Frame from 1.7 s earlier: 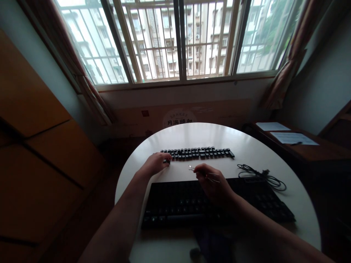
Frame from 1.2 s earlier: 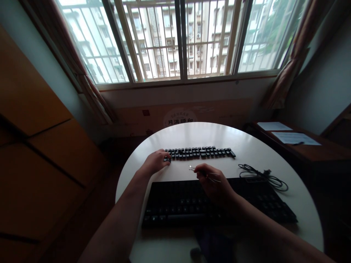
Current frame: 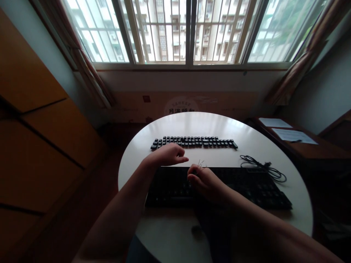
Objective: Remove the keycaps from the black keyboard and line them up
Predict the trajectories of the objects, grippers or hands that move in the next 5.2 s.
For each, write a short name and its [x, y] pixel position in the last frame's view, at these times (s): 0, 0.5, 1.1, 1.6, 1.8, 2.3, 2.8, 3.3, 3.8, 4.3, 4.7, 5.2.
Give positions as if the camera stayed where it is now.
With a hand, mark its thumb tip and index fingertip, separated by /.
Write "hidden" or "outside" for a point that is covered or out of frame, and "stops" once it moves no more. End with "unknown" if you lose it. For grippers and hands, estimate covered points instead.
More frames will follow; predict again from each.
metal wire keycap puller: [197, 169] [197, 169] [193, 174] [206, 163] [207, 160] [206, 160] [210, 159] [209, 161] [209, 162] [208, 162] [207, 163] [201, 164]
black keycap: hidden hidden hidden [207, 169] [207, 167] [200, 161] [174, 135] [175, 146] stops
left hand: [187, 161]/[176, 162] [184, 167]/[176, 163] [186, 168]/[176, 162] [188, 165]/[175, 162] [191, 159]/[184, 159] [195, 168]/[196, 164] [174, 138]/[176, 136] [175, 149]/[179, 148] [173, 150]/[178, 148] [172, 147]/[175, 144] [176, 142]/[175, 143] [186, 153]/[175, 155]
right hand: [188, 177]/[190, 180] [187, 178]/[189, 181] [184, 185]/[186, 184] [196, 165]/[197, 167] [198, 162]/[199, 164] [197, 163]/[198, 164] [204, 158]/[207, 161] [202, 162]/[204, 163] [201, 162]/[203, 164] [201, 163]/[204, 165] [199, 164]/[201, 169] [192, 172]/[196, 176]

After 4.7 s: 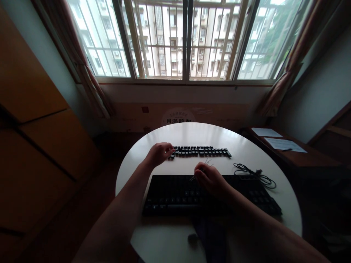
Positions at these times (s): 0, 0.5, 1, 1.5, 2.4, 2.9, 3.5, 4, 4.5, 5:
metal wire keycap puller: [202, 170] [197, 172] [196, 174] [195, 177] [202, 169] [201, 170] [201, 171] [205, 167] stops
black keycap: hidden hidden hidden hidden [189, 178] [190, 171] [188, 170] [173, 144] [176, 155] [176, 157]
left hand: [174, 151]/[173, 152] [183, 162]/[173, 163] [184, 178]/[175, 174] [183, 180]/[176, 177] [183, 179]/[177, 175] [193, 175]/[193, 173] [188, 171]/[189, 169] [174, 146]/[176, 144] [177, 157]/[180, 155] [176, 158]/[179, 157]
right hand: [195, 171]/[197, 177] [188, 179]/[193, 183] [188, 181]/[192, 185] [187, 186]/[191, 188] [196, 168]/[197, 175] [192, 173]/[194, 174] [191, 171]/[194, 171] [198, 166]/[199, 168] stops

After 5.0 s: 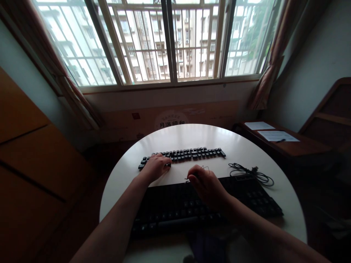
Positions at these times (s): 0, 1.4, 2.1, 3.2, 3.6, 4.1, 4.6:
metal wire keycap puller: [196, 175] [201, 172] [193, 180] [199, 181] [199, 179] [199, 178] [199, 183]
black keycap: hidden hidden hidden [187, 193] [186, 189] [188, 185] [185, 184]
left hand: [168, 167]/[172, 165] [169, 164]/[158, 170] [178, 191]/[167, 185] [177, 190]/[168, 184] [171, 191]/[166, 186] [180, 184]/[188, 177] [186, 190]/[192, 188]
right hand: [188, 178]/[189, 180] [193, 174]/[196, 179] [185, 188]/[191, 194] [191, 179]/[195, 190] [191, 176]/[196, 186] [191, 179]/[195, 186] [190, 181]/[193, 188]

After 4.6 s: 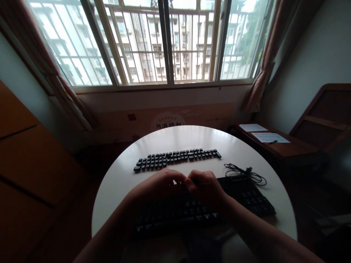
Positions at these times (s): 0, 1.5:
metal wire keycap puller: [195, 183] [207, 169]
black keycap: [182, 185] [159, 143]
left hand: [182, 191]/[188, 189] [162, 144]/[161, 138]
right hand: [186, 182]/[189, 189] [201, 163]/[201, 170]

